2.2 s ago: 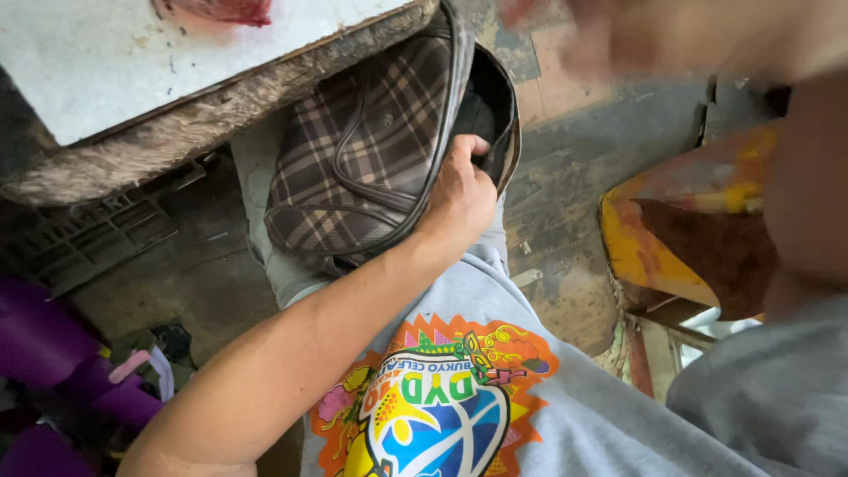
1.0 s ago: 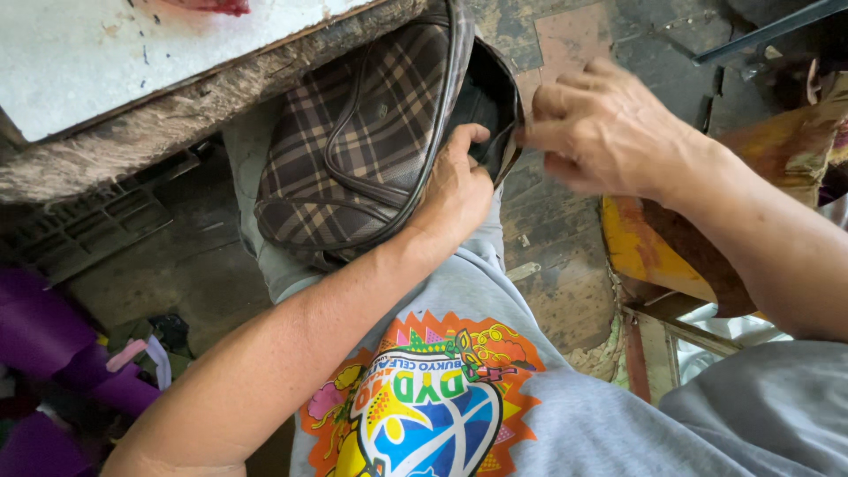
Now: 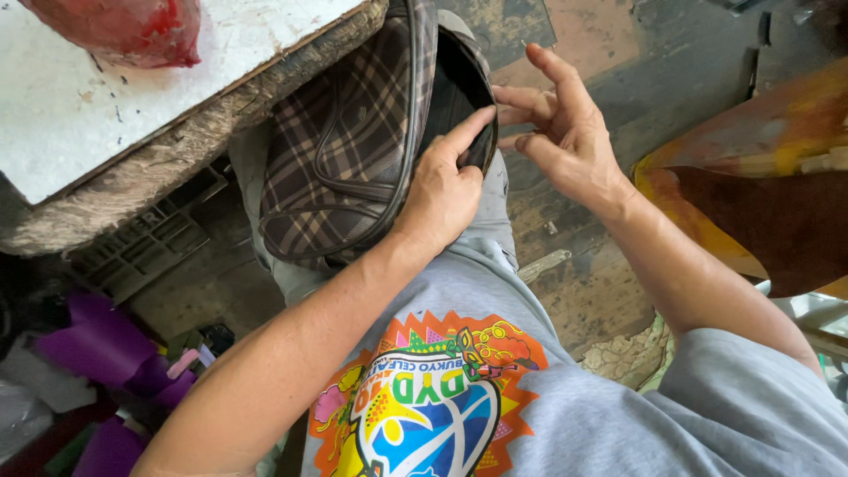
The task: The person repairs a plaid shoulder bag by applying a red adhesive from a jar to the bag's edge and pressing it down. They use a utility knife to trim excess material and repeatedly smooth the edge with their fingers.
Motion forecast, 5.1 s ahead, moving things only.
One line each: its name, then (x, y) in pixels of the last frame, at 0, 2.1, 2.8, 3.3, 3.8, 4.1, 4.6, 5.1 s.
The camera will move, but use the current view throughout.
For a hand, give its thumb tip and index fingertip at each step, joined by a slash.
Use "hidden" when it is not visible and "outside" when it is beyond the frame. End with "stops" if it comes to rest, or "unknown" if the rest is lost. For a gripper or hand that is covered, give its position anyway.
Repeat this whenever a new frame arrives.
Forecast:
left hand: (466, 171)/(492, 106) (468, 170)/(469, 162) (466, 167)/(472, 149) (458, 165)/(462, 142) (449, 167)/(461, 142) (448, 135)/(462, 145) (449, 130)/(459, 152) (455, 129)/(468, 145)

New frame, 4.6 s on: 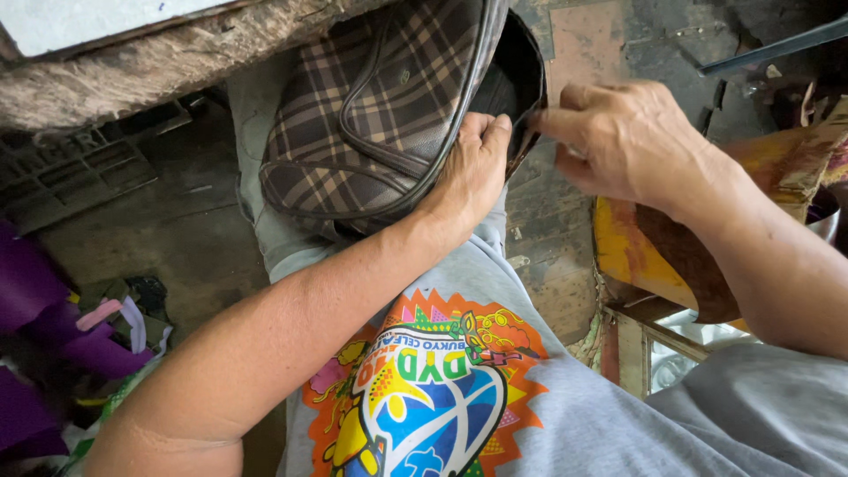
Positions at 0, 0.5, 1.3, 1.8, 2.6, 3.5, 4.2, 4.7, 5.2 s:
brown plaid shoulder bag: (400, 103) (404, 104) (407, 102) (408, 102) (406, 105) (421, 102) (425, 97) (415, 99) (429, 98)
left hand: (501, 115)/(500, 140) (509, 115)/(508, 136) (507, 115)/(514, 134) (513, 120)/(527, 123) (508, 120)/(522, 122) (515, 181)/(532, 125) (490, 232)/(495, 164) (469, 206)/(489, 166) (513, 170)/(504, 176)
right hand: (561, 154)/(535, 119) (533, 216)/(521, 188) (570, 159)/(563, 119) (568, 122)/(585, 58) (529, 216)/(514, 199) (564, 132)/(520, 76) (538, 184)/(491, 127) (561, 126)/(597, 49) (532, 163)/(572, 107)

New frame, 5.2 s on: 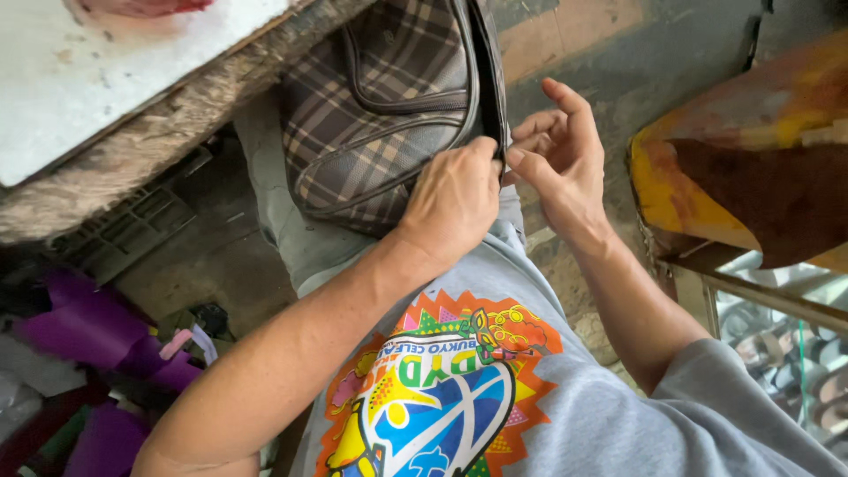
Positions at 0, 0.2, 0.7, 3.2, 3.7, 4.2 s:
brown plaid shoulder bag: (394, 106) (395, 103) (389, 104) (378, 112) (362, 114) (365, 111)
left hand: (496, 160)/(489, 168) (501, 151)/(492, 158) (483, 159)/(482, 164) (471, 155)/(474, 161) (452, 151)/(459, 157) (451, 151)/(462, 155)

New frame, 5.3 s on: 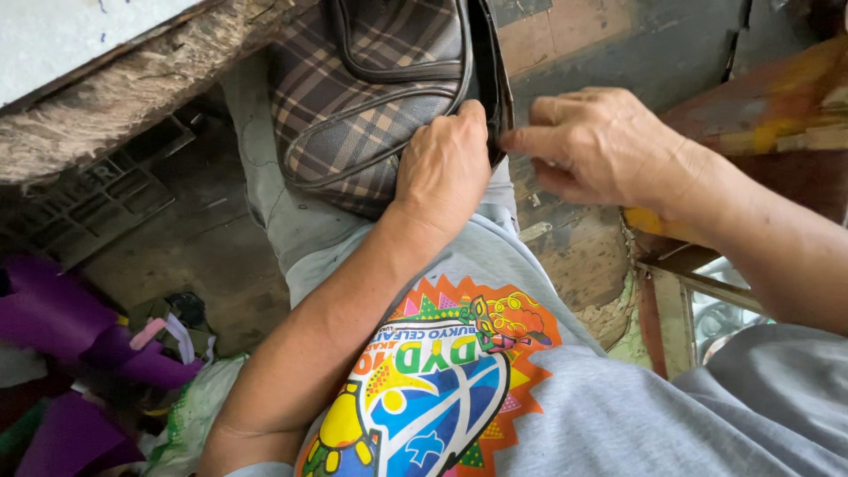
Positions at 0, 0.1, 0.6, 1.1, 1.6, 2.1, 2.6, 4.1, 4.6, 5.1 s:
brown plaid shoulder bag: (388, 87) (389, 87) (393, 83) (391, 85) (400, 81) (401, 78) (405, 73) (404, 68) (392, 82) (391, 89)
left hand: (465, 127)/(471, 134) (467, 129)/(472, 133) (475, 125)/(496, 106) (469, 141)/(493, 110) (479, 159)/(501, 124) (493, 149)/(503, 81) (513, 125)/(519, 34) (458, 141)/(470, 135) (441, 102)/(455, 104) (469, 121)/(443, 147)
right hand: (541, 167)/(505, 142) (535, 176)/(503, 158) (522, 193)/(492, 175) (565, 141)/(544, 112) (535, 130)/(536, 55) (520, 132)/(535, 46) (512, 128)/(530, 48) (522, 104)/(561, 37) (517, 109)/(570, 29) (547, 115)/(618, 25)

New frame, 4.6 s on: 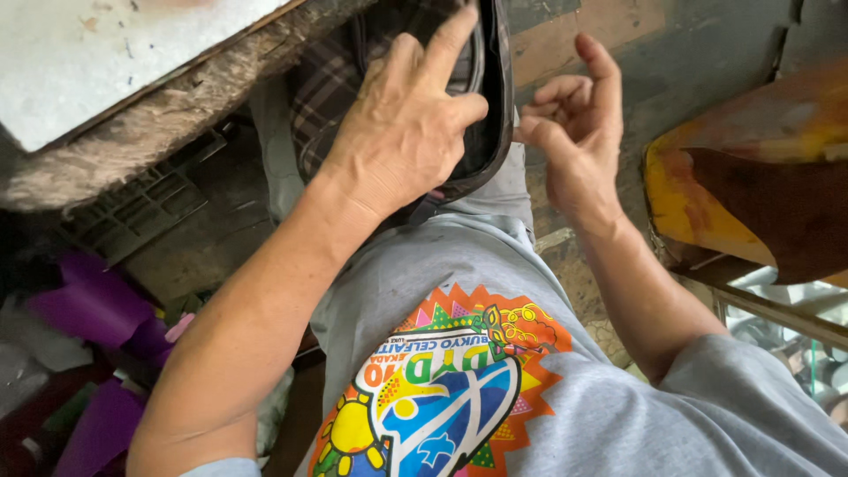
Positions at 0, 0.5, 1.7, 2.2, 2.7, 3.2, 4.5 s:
left hand: (447, 114)/(461, 116) (468, 136)/(443, 162) (509, 148)/(477, 113) (497, 159)/(480, 155) (501, 153)/(495, 155) (502, 150)/(501, 154) (495, 148)/(485, 148)
right hand: (525, 120)/(581, 38) (554, 127)/(629, 36) (527, 131)/(580, 53) (530, 131)/(589, 50) (524, 115)/(582, 22) (530, 117)/(578, 21) (537, 112)/(548, 38)

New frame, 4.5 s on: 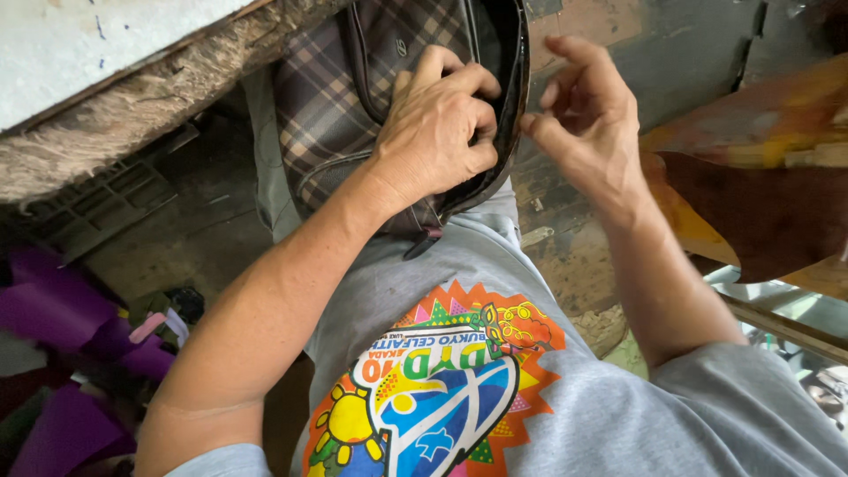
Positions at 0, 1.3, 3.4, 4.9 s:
left hand: (489, 152)/(479, 152) (489, 128)/(477, 134) (483, 129)/(467, 136) (487, 126)/(471, 131)
right hand: (533, 117)/(547, 44) (514, 218)/(490, 184) (729, 122)/(682, 29) (481, 241)/(458, 203)

